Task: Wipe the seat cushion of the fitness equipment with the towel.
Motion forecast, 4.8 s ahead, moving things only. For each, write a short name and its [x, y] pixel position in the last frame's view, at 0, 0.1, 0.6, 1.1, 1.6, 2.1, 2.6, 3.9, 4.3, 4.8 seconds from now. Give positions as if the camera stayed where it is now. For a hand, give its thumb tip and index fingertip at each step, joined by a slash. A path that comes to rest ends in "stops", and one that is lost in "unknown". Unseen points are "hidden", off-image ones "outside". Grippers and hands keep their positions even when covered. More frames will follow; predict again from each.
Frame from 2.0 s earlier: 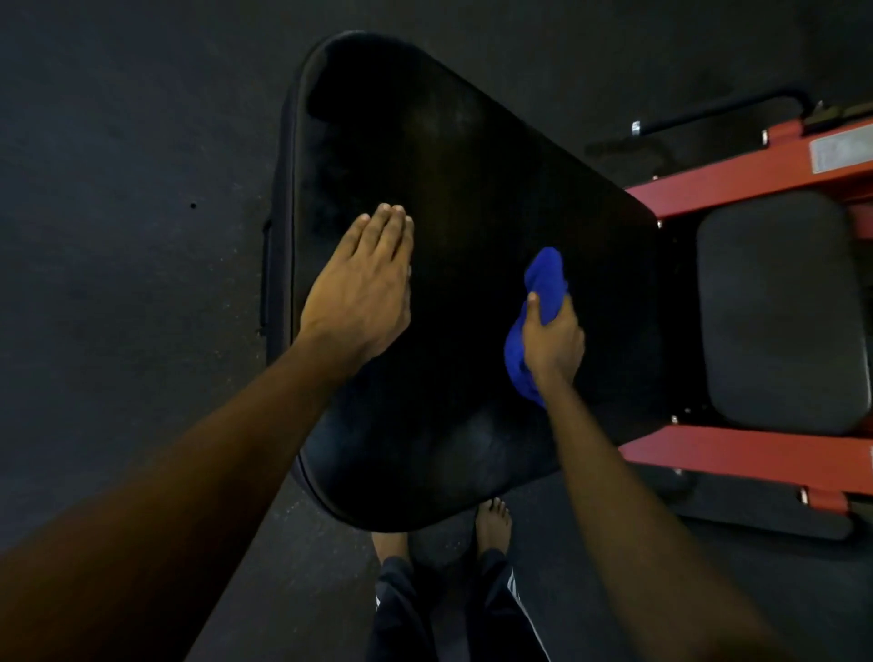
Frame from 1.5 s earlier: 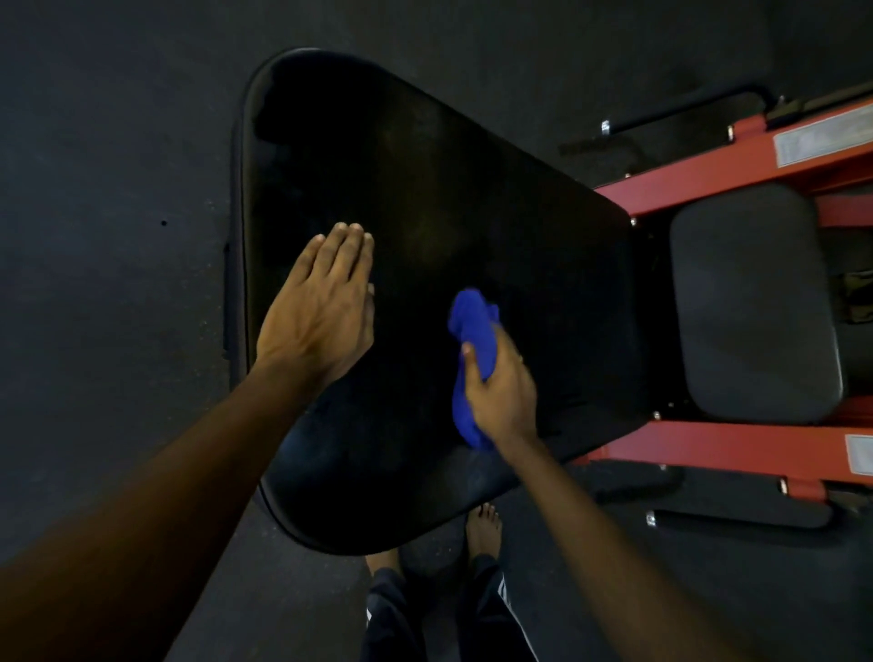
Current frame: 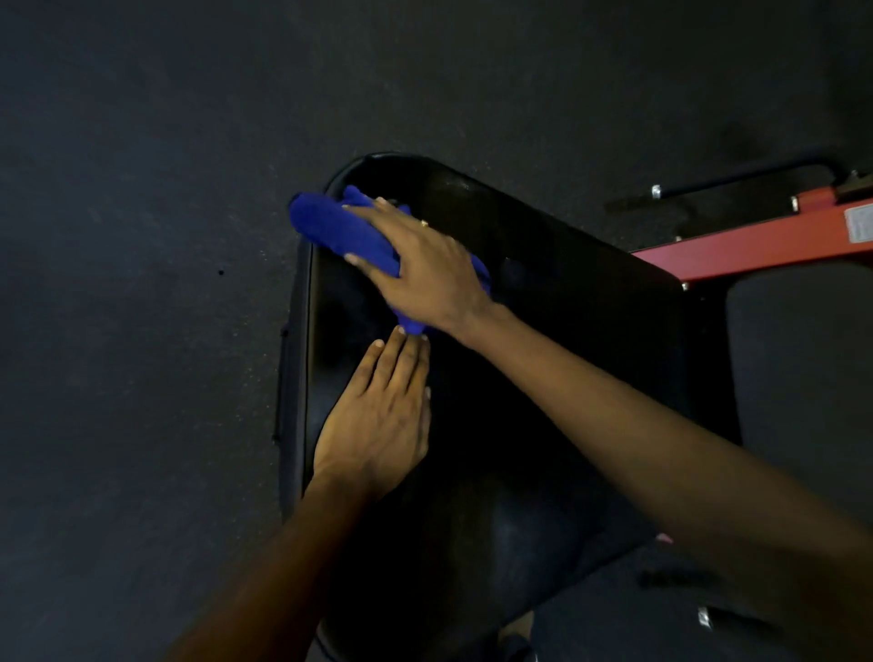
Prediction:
blue towel: [385, 255] [389, 231] [454, 237] [473, 315] [494, 331] [523, 309] [564, 349] [447, 248] [415, 406] [376, 407]
left hand: [427, 390]/[415, 339] [427, 389]/[414, 333] [426, 390]/[413, 334] [428, 388]/[418, 329] [428, 387]/[418, 329] [427, 388]/[418, 332] [426, 389]/[415, 333] [357, 336]/[344, 287] [341, 339]/[331, 290] [282, 316]/[311, 289]
right hand: [353, 263]/[349, 210] [376, 206]/[387, 167] [446, 227]/[463, 205] [473, 291]/[486, 263] [481, 319]/[498, 302] [509, 302]/[525, 291] [564, 316]/[579, 320] [428, 226]/[449, 215] [387, 358]/[403, 313] [347, 403]/[351, 346]

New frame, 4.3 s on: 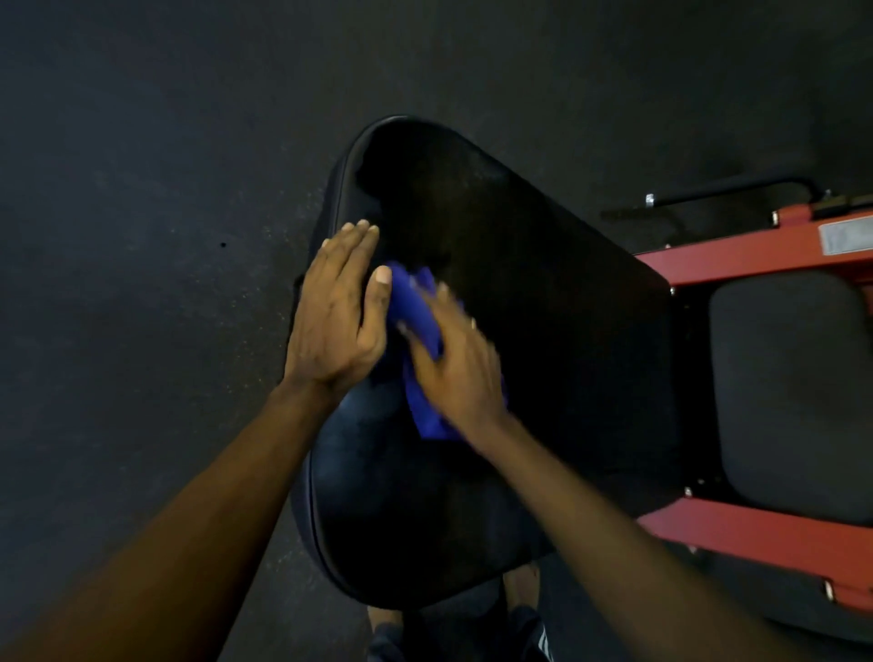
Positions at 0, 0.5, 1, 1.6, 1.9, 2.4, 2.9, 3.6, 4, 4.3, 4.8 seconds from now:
blue towel: [427, 348] [392, 341] [379, 211] [390, 205] [367, 485] [453, 366] [570, 459] [523, 383] [499, 282] [448, 283] [457, 237]
left hand: [368, 265]/[358, 227] [309, 247]/[335, 231] [303, 239]/[332, 218] [302, 242]/[343, 229] [339, 257]/[333, 222] [361, 329]/[341, 267] [395, 349]/[394, 305] [397, 344]/[393, 303] [399, 339]/[381, 285] stops
right hand: [405, 297]/[421, 260] [365, 333]/[373, 281] [356, 222]/[376, 198] [364, 181]/[387, 176] [344, 476]/[361, 417] [439, 343]/[456, 320] [575, 429]/[582, 429] [505, 358]/[519, 350] [498, 249]/[507, 249] [431, 258]/[447, 235] [444, 226]/[458, 216]

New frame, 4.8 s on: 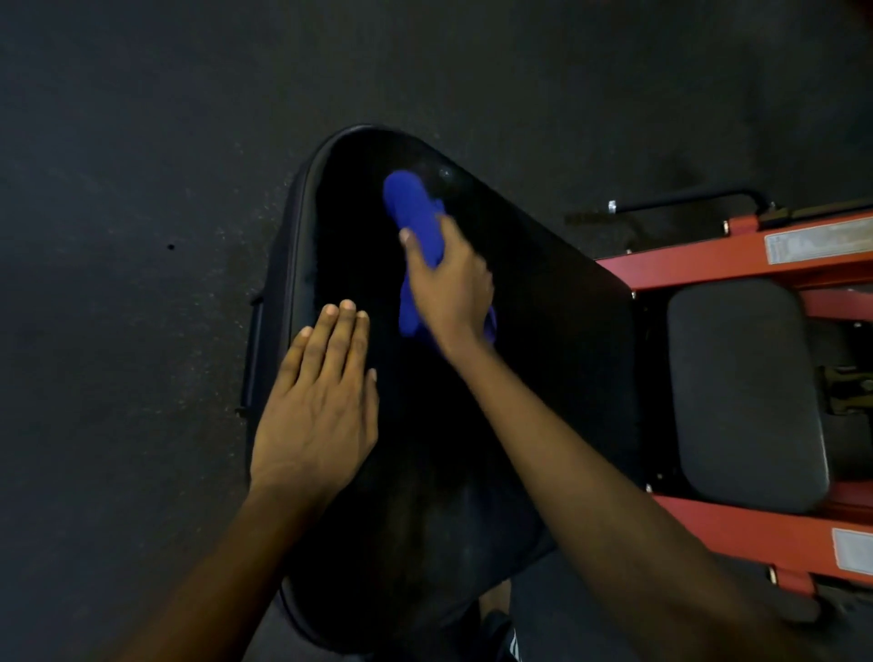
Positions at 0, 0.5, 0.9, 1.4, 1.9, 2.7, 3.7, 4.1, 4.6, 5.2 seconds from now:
blue towel: [427, 255] [499, 259] [467, 220] [421, 197] [457, 225] [468, 255] [476, 255] [516, 235] [554, 296] [522, 268]
left hand: [369, 370]/[349, 310] [390, 259]/[378, 209] [401, 259]/[385, 202] [402, 262]/[384, 207] [404, 258]/[384, 199] [403, 262]/[386, 205] stops
right hand: [413, 244]/[428, 232] [501, 220]/[507, 232] [460, 185]/[481, 172] [418, 161]/[437, 131] [447, 199]/[459, 178] [470, 231]/[483, 211] [478, 226]/[487, 217] [516, 199]/[527, 204] [551, 272]/[567, 269] [521, 237]/[534, 236]

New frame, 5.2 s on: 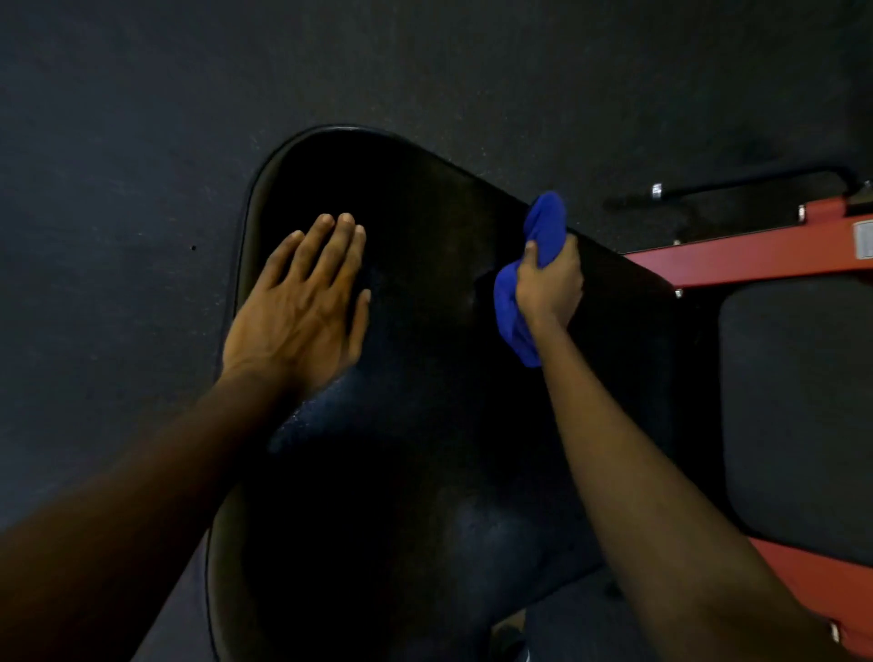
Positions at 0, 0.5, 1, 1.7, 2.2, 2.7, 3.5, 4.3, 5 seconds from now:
blue towel: [529, 277] [484, 365] [464, 503] [475, 559] [529, 517] [578, 509] [518, 547] [502, 368] [516, 271]
left hand: [362, 290]/[347, 223] [364, 294]/[351, 227] [374, 328]/[370, 274] [408, 425]/[403, 356] [411, 423]/[403, 354] [413, 425]/[407, 354] [406, 421]/[401, 356] [444, 303]/[437, 241] [450, 295]/[443, 231]
right hand: [527, 242]/[544, 239] [483, 337]/[498, 319] [461, 476]/[476, 438] [468, 542]/[488, 498] [518, 498]/[538, 484] [584, 485]/[599, 484] [515, 516]/[531, 488] [489, 332]/[505, 297] [516, 234]/[527, 214]

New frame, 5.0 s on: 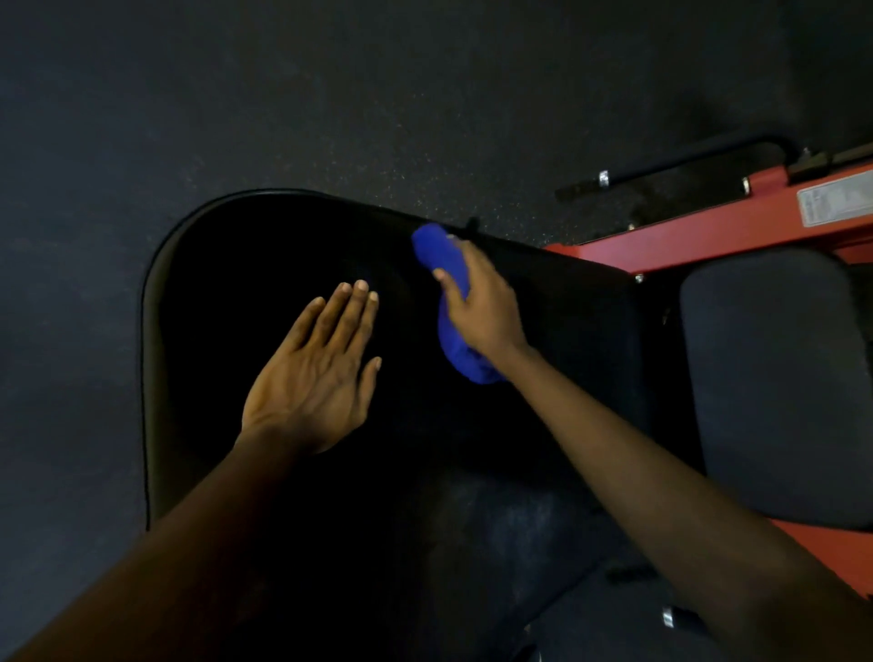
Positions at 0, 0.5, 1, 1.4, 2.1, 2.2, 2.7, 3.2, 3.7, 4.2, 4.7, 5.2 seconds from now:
blue towel: [457, 303] [478, 289] [439, 292] [489, 263] [531, 260] [513, 270] [528, 269] [517, 275] [510, 286] [488, 292] [528, 282] [548, 285]
left hand: [380, 354]/[365, 287] [382, 354]/[368, 284] [382, 354]/[368, 286] [383, 354]/[367, 285] [424, 306]/[416, 251] stops
right hand: [450, 267]/[460, 242] [466, 276]/[475, 238] [431, 263]/[449, 230] [499, 250]/[513, 229] [532, 255]/[554, 238] [505, 270]/[523, 242] [529, 264]/[549, 242] [523, 272]/[562, 240] [499, 272]/[511, 258] [466, 297]/[487, 254] [517, 266]/[533, 245] [537, 266]/[557, 248]

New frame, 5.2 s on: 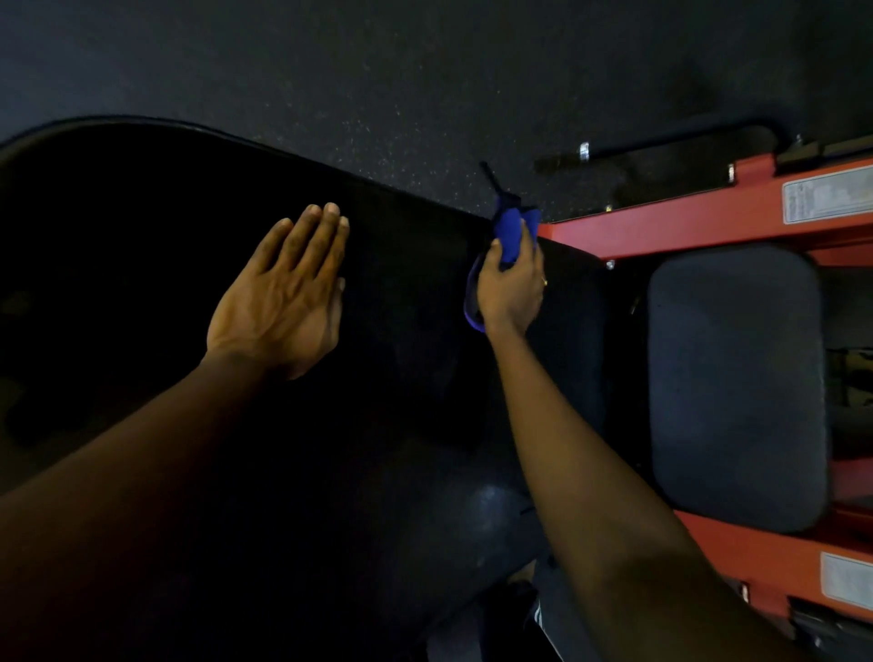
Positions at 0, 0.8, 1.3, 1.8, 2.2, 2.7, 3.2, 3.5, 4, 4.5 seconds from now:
blue towel: [502, 265] [456, 287] [494, 292] [507, 292] [481, 289] [476, 267] [446, 286] [465, 269] [483, 271] [540, 289]
left hand: [339, 278]/[334, 211] [339, 280]/[332, 214] [365, 299]/[342, 220] [366, 309]/[354, 228] stops
right hand: [491, 242]/[516, 223] [443, 284]/[459, 246] [472, 277]/[503, 252] [494, 268]/[522, 253] [451, 277]/[480, 239] [453, 252]/[475, 217] [429, 274]/[449, 232] [441, 250]/[466, 216] [465, 251]/[490, 223] [535, 267]/[558, 256]

